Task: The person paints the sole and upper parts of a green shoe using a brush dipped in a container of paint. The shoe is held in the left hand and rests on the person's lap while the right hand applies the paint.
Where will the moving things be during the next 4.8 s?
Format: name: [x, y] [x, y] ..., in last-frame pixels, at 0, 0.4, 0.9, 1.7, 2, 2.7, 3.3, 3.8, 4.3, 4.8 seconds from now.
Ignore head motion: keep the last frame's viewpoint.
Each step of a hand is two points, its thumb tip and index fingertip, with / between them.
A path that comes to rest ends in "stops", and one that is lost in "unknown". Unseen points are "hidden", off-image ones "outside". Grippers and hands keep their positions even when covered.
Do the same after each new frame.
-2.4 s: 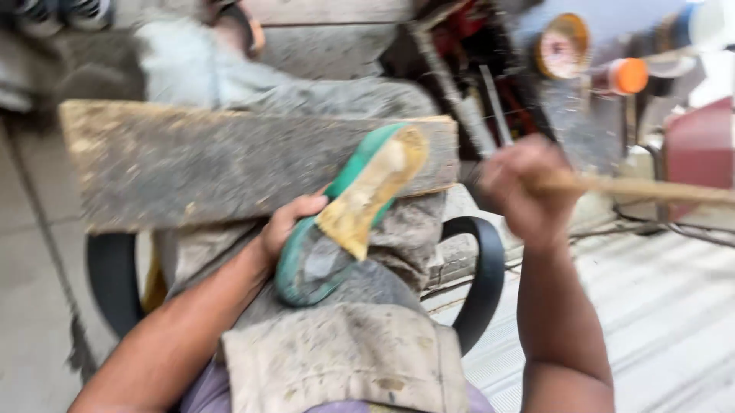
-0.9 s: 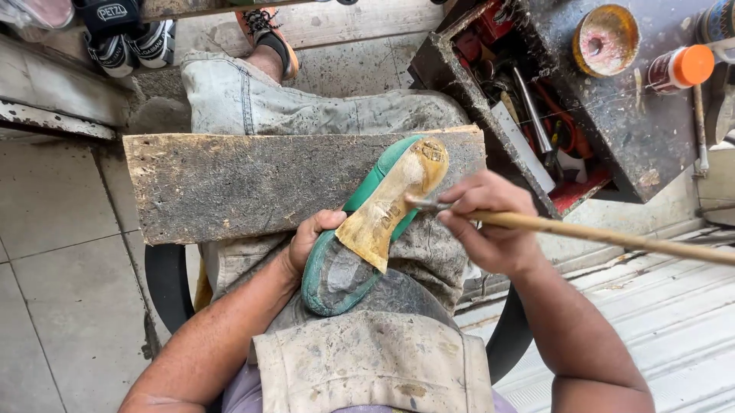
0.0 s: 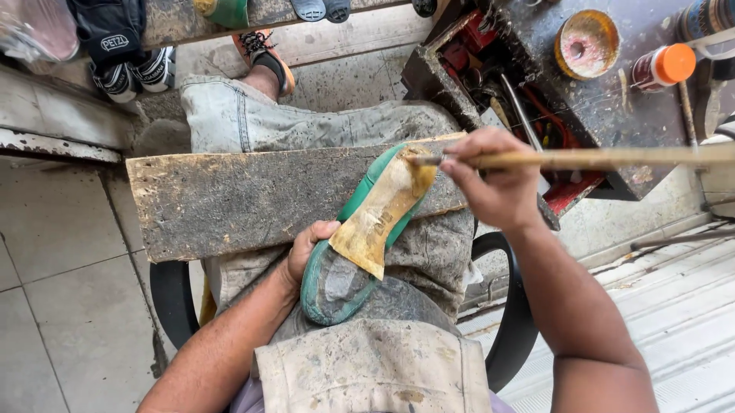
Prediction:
green sneaker: [367, 232] [365, 235] [368, 232] [369, 232] [368, 233] [367, 233] [367, 233] [364, 238] [350, 202] [339, 170]
long wooden paintbrush: [574, 158] [585, 147] [553, 216] [569, 200] [575, 156] [580, 150] [577, 171] [653, 110] [723, 30] [623, 66]
left hand: [336, 235]/[362, 227] [335, 238]/[360, 227] [335, 235]/[363, 214] [336, 237]/[359, 219] [337, 235]/[361, 221] [336, 236]/[362, 220] [335, 235]/[361, 219] [333, 231]/[360, 224] [329, 221]/[343, 168] [343, 205]/[305, 143]
right hand: [446, 160]/[462, 159] [458, 151]/[479, 146] [435, 220]/[453, 232] [447, 192]/[465, 206] [459, 145]/[478, 155] [458, 153]/[482, 153] [464, 168]/[486, 180] [548, 80]/[563, 83] [592, 45]/[599, 39] [642, 69]/[617, 54]

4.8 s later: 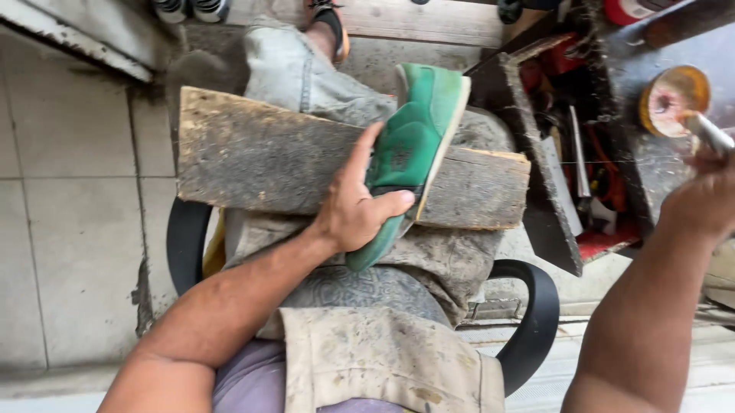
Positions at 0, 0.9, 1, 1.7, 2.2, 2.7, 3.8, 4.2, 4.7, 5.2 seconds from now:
green sneaker: [410, 161] [428, 185] [430, 185] [432, 188] [429, 188] [424, 186] [432, 194] stops
long wooden paintbrush: [714, 137] [565, 315] [568, 295] [580, 298] [594, 296] [527, 335] [541, 310] [565, 293] [592, 274] [605, 288]
left hand: [406, 198]/[381, 122] [411, 213]/[417, 147] [415, 212]/[420, 146] [414, 216]/[421, 151] [409, 214]/[419, 148] [414, 211]/[411, 142] [426, 222]/[423, 156] stops
right hand: outside/[713, 122] [449, 245]/[458, 250] [454, 236]/[462, 238] [465, 222]/[471, 226] [470, 211]/[469, 220] [442, 251]/[447, 257] [439, 273]/[438, 270] [456, 262]/[472, 264] [480, 207]/[498, 214] [488, 196]/[503, 211]

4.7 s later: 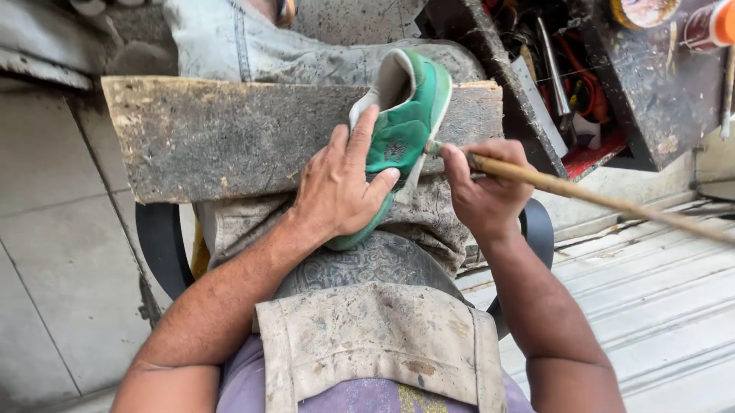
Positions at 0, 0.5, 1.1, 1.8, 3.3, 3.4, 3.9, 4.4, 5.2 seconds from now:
green sneaker: [397, 145] [397, 146] [410, 157] [403, 156] [399, 151] stops
long wooden paintbrush: [574, 192] [589, 203] outside outside [594, 188] [588, 201] [587, 180] [571, 177] [583, 176]
left hand: [393, 174]/[373, 103] [393, 169]/[375, 102] [414, 169]/[408, 99] [415, 130]/[391, 120] [404, 125]/[383, 133] stops
right hand: [450, 146]/[469, 150] [453, 132]/[471, 144] [693, 34]/[708, 30] outside/[731, 6] [475, 119]/[491, 124] [463, 132]/[477, 138] [462, 143]/[481, 147] [440, 187]/[451, 190] [466, 123]/[480, 129]

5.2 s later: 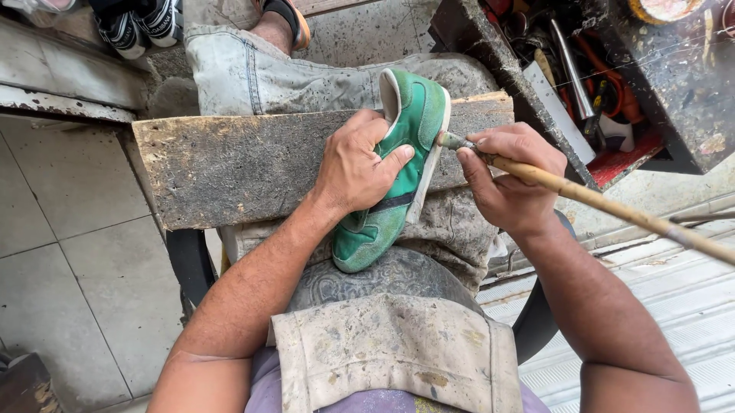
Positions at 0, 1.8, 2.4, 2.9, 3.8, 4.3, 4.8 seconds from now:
green sneaker: [400, 174] [384, 195] [387, 202] [387, 203] [389, 200] stops
long wooden paintbrush: [586, 196] [618, 223] [545, 308] [531, 317] [533, 319] [501, 368] [537, 323]
left hand: [406, 147]/[382, 153] [373, 204]/[358, 168] [380, 211]/[349, 170] stops
right hand: [461, 146]/[475, 151] [582, 221]/[607, 210] [455, 269]/[483, 268] [450, 283]/[474, 283] [453, 283]/[474, 284] [421, 335]/[432, 339] [452, 279]/[469, 283]

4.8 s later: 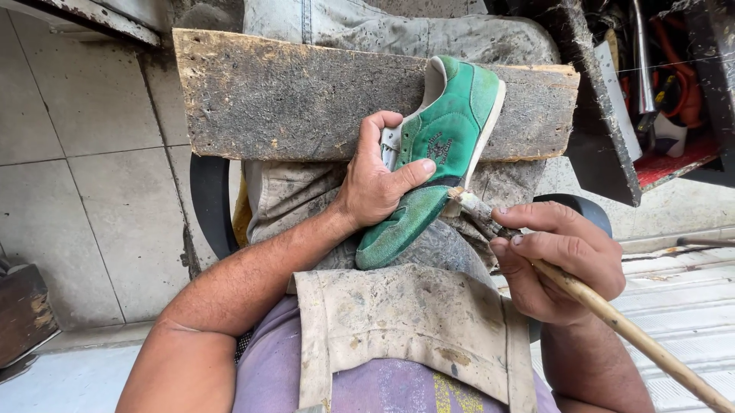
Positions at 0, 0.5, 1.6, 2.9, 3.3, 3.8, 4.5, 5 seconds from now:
green sneaker: [436, 158] [439, 166] [426, 165] [410, 160] [392, 173] [359, 159] outside outside
long wooden paintbrush: [586, 298] [604, 300] [575, 293] [583, 317] outside outside outside [696, 56]
left hand: [426, 169]/[397, 124] [434, 175]/[398, 125] [404, 181]/[392, 127] [384, 172]/[401, 129] [361, 162]/[393, 131] [348, 135]/[382, 157] [380, 102]/[356, 43] outside
right hand: [498, 245]/[516, 251] [502, 238]/[504, 244] [481, 254]/[509, 258] [430, 267]/[440, 270] outside outside outside outside/[711, 38]

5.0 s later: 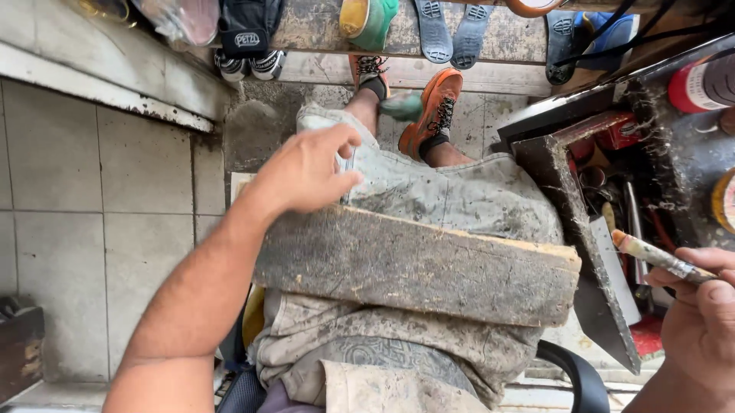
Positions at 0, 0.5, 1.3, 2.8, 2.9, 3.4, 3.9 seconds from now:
green sneaker: [401, 107] [428, 88] [473, 104] [436, 331] [434, 326] [424, 353] [427, 357]
long wooden paintbrush: [683, 271] [689, 280] outside [537, 383] [530, 382] outside outside
left hand: [361, 179]/[363, 149] [422, 124]/[418, 83] [422, 123]/[433, 80] [394, 363]/[393, 316] [396, 345]/[397, 314] [422, 371]/[410, 315] [418, 378]/[398, 317]
right hand: [718, 283]/[696, 258] [717, 298]/[727, 284] outside [478, 379]/[475, 366] [477, 377]/[472, 364] outside outside

